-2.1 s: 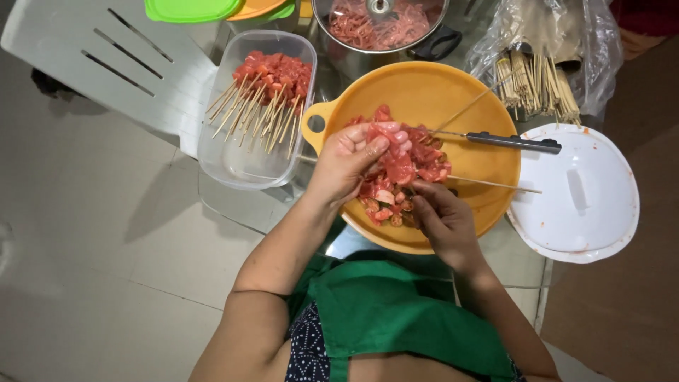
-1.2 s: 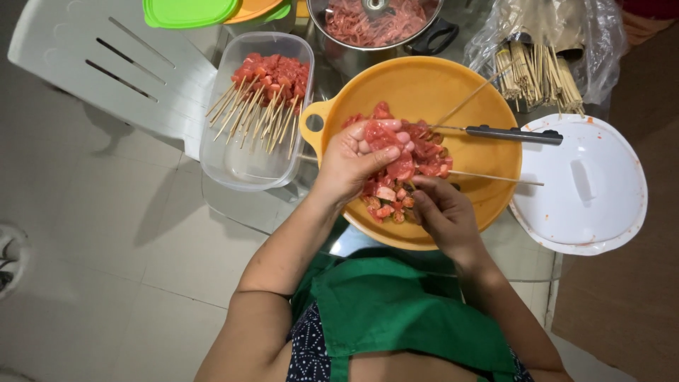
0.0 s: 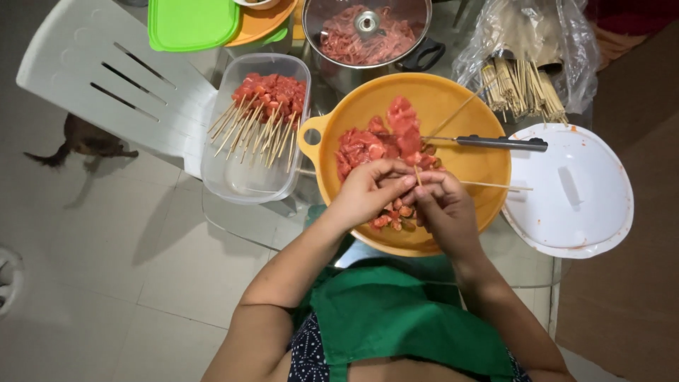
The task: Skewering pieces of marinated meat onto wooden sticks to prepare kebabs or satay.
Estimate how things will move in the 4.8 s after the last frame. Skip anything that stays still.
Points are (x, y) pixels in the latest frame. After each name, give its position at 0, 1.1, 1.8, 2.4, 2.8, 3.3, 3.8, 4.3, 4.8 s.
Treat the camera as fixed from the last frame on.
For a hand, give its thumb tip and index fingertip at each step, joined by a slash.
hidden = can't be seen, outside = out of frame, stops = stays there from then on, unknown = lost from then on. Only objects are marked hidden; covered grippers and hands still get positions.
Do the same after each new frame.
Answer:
wooden skewer loaded with meat: (412, 151) (407, 163) (398, 171) (396, 167) (394, 173) (394, 171) (412, 158) (402, 164) (401, 165)
left hand: (413, 181)/(416, 171) (416, 154)/(417, 138) (377, 124)/(395, 118) (348, 113)/(376, 106) (372, 127)/(390, 120) (386, 140)/(388, 114) (389, 161)/(393, 139) (400, 136)/(404, 113) (376, 113)/(396, 105)
right hand: (418, 188)/(416, 177) (416, 187)/(408, 177) (411, 195)/(403, 184) (408, 190)/(402, 177) (407, 193)/(401, 178) (408, 191)/(401, 177) (424, 183)/(417, 176) (414, 190)/(407, 179) (411, 189)/(405, 179)

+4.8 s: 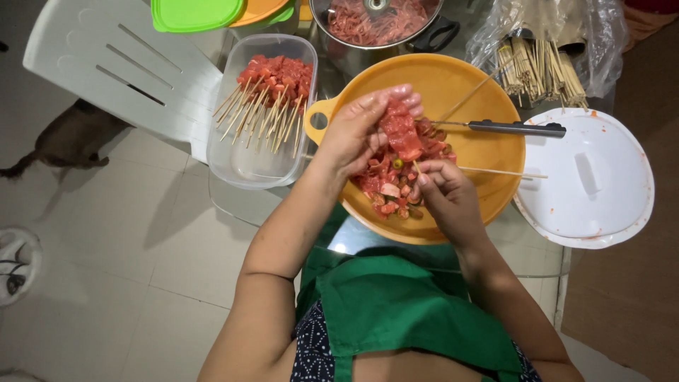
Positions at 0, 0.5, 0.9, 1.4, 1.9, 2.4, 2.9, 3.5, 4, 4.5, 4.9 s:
wooden skewer loaded with meat: (410, 151) (410, 151) (459, 138) (479, 132) (489, 131) (487, 131) (473, 133) (498, 135) (542, 139) (539, 140) (536, 139)
left hand: (384, 96)/(405, 87) (387, 105)/(405, 92) (382, 136)/(394, 129) (407, 169)/(412, 167) (420, 203)/(416, 194) (424, 196)/(427, 185) (479, 94)/(479, 90) (471, 96)/(474, 67) (411, 152)/(428, 148) (446, 228)/(433, 193) (418, 214)/(424, 202)
right hand: (420, 176)/(414, 166) (420, 175)/(417, 167) (466, 160)/(465, 152) (477, 158)/(477, 154) (486, 161)/(485, 151) (488, 164)/(484, 151) (477, 169)/(474, 154) (492, 166)/(494, 160) (522, 168)/(527, 162) stops

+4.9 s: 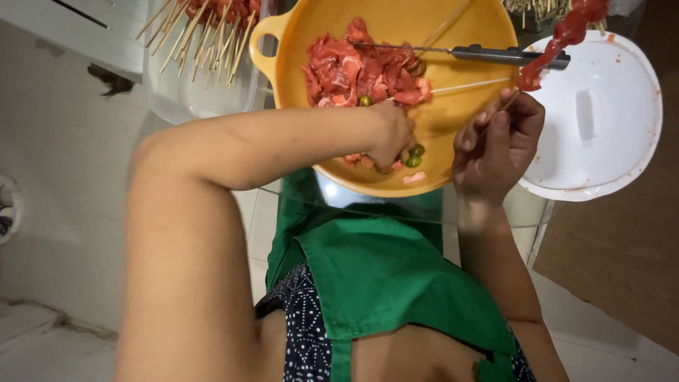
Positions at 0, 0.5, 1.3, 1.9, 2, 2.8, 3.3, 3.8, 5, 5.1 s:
wooden skewer loaded with meat: (534, 73) (529, 75) (532, 65) (525, 74) (525, 76) (519, 76) (518, 77) (519, 78) (450, 73) (449, 74)
left hand: (393, 162)/(403, 148) (335, 120)/(322, 128) (407, 165)/(414, 142) (344, 64)/(373, 82) (325, 131)/(320, 134) (371, 148)/(372, 147) (325, 117)/(348, 117) (339, 115)/(331, 108) (327, 106)/(331, 96) (333, 138)/(332, 139)
right hand: (506, 110)/(515, 98) (499, 110)/(508, 104) (502, 107)/(510, 107) (494, 110)/(505, 105) (496, 111)/(505, 107) (493, 113)/(499, 106) (493, 114)/(501, 105) (491, 113)/(500, 109) (448, 113)/(450, 107) (447, 112)/(450, 108)

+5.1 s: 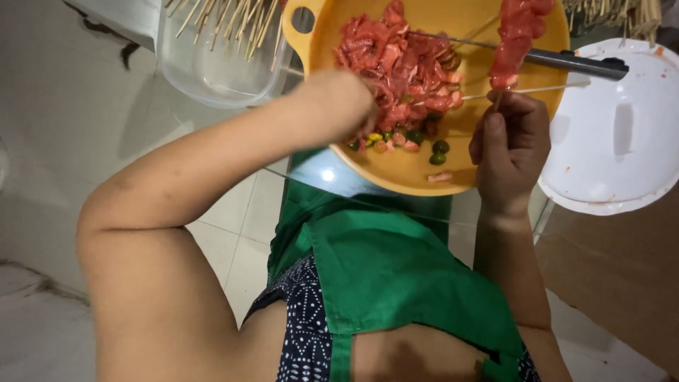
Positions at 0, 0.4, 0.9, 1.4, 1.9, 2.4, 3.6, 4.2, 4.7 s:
wooden skewer loaded with meat: (505, 72) (505, 73) (504, 77) (501, 75) (498, 73) (485, 73) (572, 102) (546, 137) (486, 103)
kitchen knife with dark handle: (527, 56) (527, 56) (527, 56) (527, 56) (527, 56) (527, 56) (503, 80) (497, 110) (482, 84)
small slice of red meat: hidden hidden (400, 116) (403, 67) (401, 50) (389, 38) (360, 39) (381, 56) (371, 76)
left hand: (360, 127)/(359, 128) (374, 132)/(374, 138) (397, 130)/(404, 130) (407, 87)/(410, 66) (402, 61)/(411, 45) (385, 45)/(389, 17) (362, 54)/(375, 23) (378, 67)/(400, 43) (381, 76)/(389, 70)
right hand: (497, 113)/(499, 108) (499, 112)/(498, 98) (500, 117)/(497, 100) (497, 117)/(497, 101) (495, 118)/(493, 100) (483, 117)/(485, 98) (559, 125)/(571, 72) (534, 149)/(542, 104) (491, 122)/(505, 74)

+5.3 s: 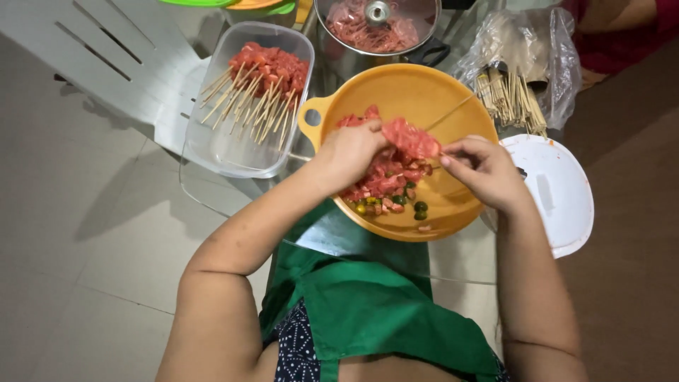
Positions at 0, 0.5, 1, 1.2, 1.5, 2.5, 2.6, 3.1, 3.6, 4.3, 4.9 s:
wooden skewer loaded with meat: (428, 149) (415, 134) (409, 142) (409, 143) (408, 142) (411, 142) (411, 141) (412, 137) (410, 139) (411, 139) (415, 127)
small slice of red meat: (382, 132) (366, 108) (368, 111) (370, 110) (375, 115) (381, 116) (383, 116) (387, 110) (388, 113) (389, 111) (400, 93)
left hand: (381, 150)/(387, 155) (355, 99)/(368, 95) (365, 109)/(366, 98) (371, 109)/(372, 98) (377, 114)/(379, 103) (370, 99)/(375, 72) (375, 108)/(379, 86) (396, 116)/(395, 99) (392, 112)/(392, 98) (401, 118)/(400, 103) (421, 136)/(411, 116)
right hand: (442, 162)/(440, 151) (428, 148)/(424, 141) (420, 154)/(418, 149) (420, 155)/(418, 150) (421, 154)/(418, 149) (422, 151)/(419, 146) (422, 150)/(420, 145) (422, 149)/(420, 144) (422, 151)/(419, 145) (421, 150)/(419, 145) (427, 149)/(422, 140)

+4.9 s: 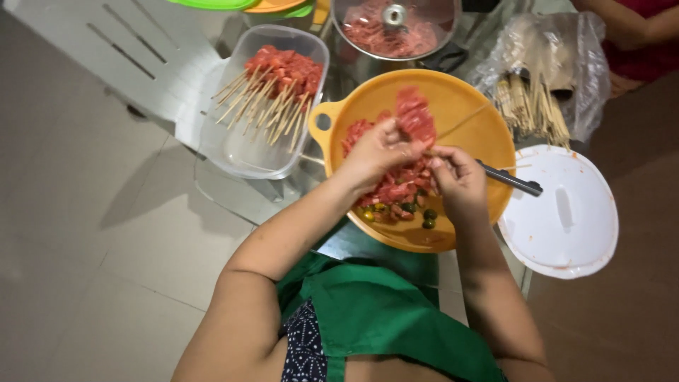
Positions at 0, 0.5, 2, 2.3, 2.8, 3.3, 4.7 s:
wooden skewer loaded with meat: (423, 135) (395, 70) hidden hidden hidden hidden hidden
wooden skewer partly filled with meat: hidden hidden (457, 166) (448, 169) (452, 177) (476, 161) (460, 189)
thin wooden skewer: (462, 122) (462, 122) (461, 125) (483, 124) stops
small slice of red meat: (410, 100) (415, 0) hidden hidden hidden hidden hidden
left hand: (428, 144)/(420, 123) (379, 144)/(378, 131) (382, 150)/(374, 148) (358, 179)/(365, 165) (353, 170)/(355, 166) (383, 171)/(385, 172) (417, 94)/(425, 96)
right hand: (436, 157)/(431, 148) (400, 129)/(401, 108) (477, 109)/(484, 114) (461, 180)/(452, 176) (467, 172)/(464, 167) (485, 177)/(483, 173) (474, 202)/(466, 195)

